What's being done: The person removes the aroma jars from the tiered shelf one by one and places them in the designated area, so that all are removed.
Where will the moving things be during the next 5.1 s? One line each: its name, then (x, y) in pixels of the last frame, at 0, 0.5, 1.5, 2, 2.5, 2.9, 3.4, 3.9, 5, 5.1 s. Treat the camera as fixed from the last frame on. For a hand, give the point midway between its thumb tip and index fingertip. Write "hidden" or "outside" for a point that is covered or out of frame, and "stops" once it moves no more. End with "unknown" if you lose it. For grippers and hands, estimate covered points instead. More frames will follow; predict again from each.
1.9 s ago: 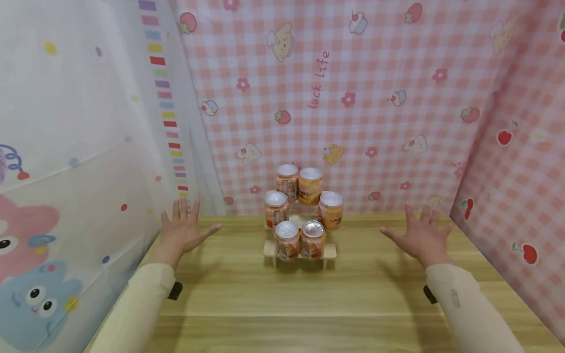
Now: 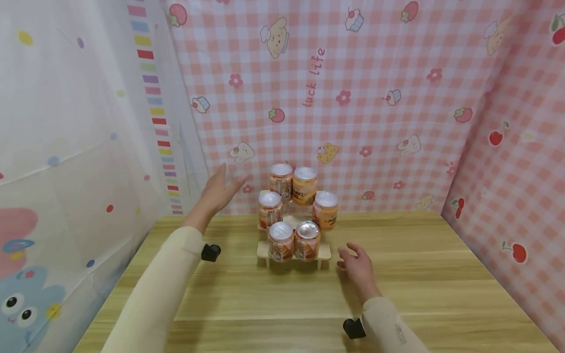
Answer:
peach-colored aroma jar with foil top: (281, 181) (281, 181) (281, 182) (281, 182) (282, 182) (278, 176) (252, 157) (235, 166) (271, 250) (271, 255)
left hand: (235, 169) (252, 168) (278, 175) (279, 175) (280, 175) (276, 168) (252, 150) (235, 158) (268, 239) (269, 245)
right hand: (340, 243) (325, 248) stops

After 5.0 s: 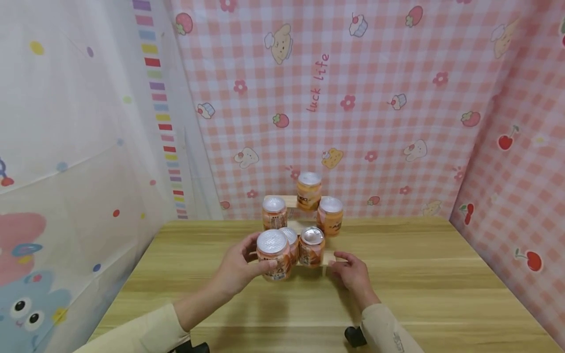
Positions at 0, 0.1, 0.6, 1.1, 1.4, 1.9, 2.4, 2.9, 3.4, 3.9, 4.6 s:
peach-colored aroma jar with foil top: (275, 255) (275, 261) (279, 282) (280, 294) stops
left hand: (272, 245) (273, 250) (276, 272) (278, 282) (278, 284) (274, 273) (266, 255) (262, 224) (276, 185) (292, 174) (302, 182)

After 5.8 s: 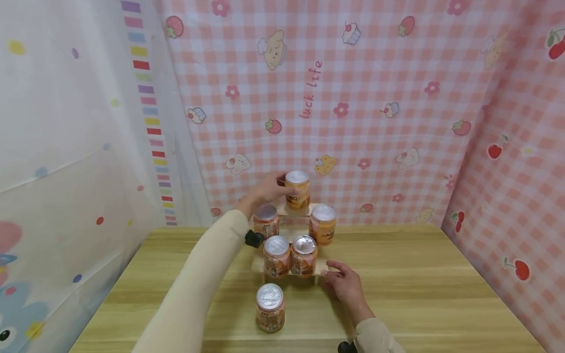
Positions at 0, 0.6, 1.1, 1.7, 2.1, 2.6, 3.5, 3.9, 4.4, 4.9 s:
yellow-orange aroma jar with foil top: (298, 190) (276, 165) (265, 165) (240, 193) (224, 230) (223, 267) (237, 304) stops
left hand: (296, 182) (276, 159) (264, 159) (240, 186) (224, 220) (222, 256) (236, 292) (239, 293) (228, 272) (227, 251)

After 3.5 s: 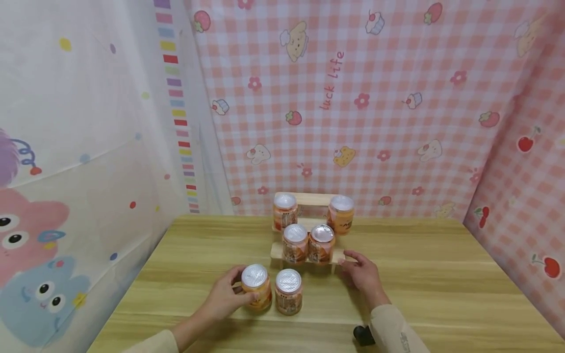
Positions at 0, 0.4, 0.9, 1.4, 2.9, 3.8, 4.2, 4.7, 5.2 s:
left hand: (256, 276) (258, 278) (248, 258) (247, 238) (267, 203) (280, 203) (283, 204) (285, 205) (279, 200)

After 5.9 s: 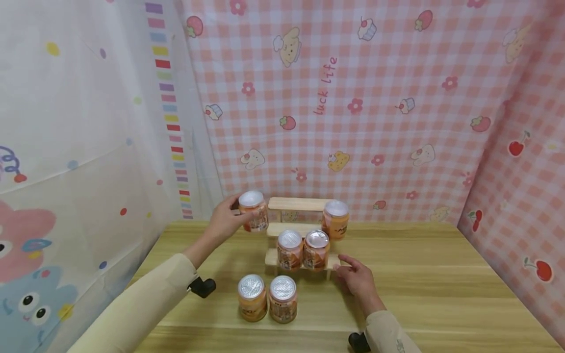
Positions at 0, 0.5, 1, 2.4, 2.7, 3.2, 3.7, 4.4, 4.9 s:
peach-colored aroma jar with foil top: (253, 212) (235, 227) (222, 247) (219, 294) (219, 298) (219, 298) (226, 302) stops
left hand: (254, 203) (235, 217) (223, 236) (220, 279) (221, 284) (221, 282) (216, 263) (233, 219) (260, 189)

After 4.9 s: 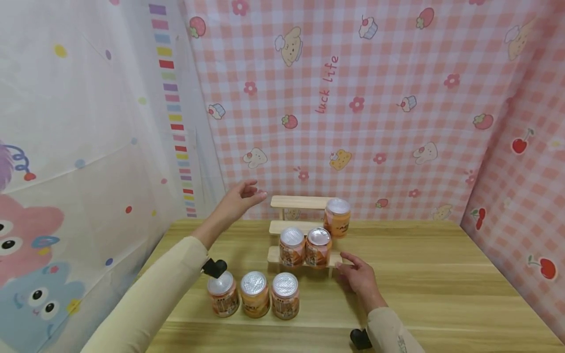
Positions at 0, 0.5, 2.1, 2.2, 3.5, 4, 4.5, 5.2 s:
orange aroma jar with foil top: (337, 218) (337, 218) (338, 218) (338, 218) (355, 220) (356, 232) (344, 260) (328, 289)
left hand: (262, 187) (275, 184) unknown
right hand: (336, 255) (337, 255) (333, 209) (333, 209) (351, 210) (351, 221) (340, 250) (325, 277)

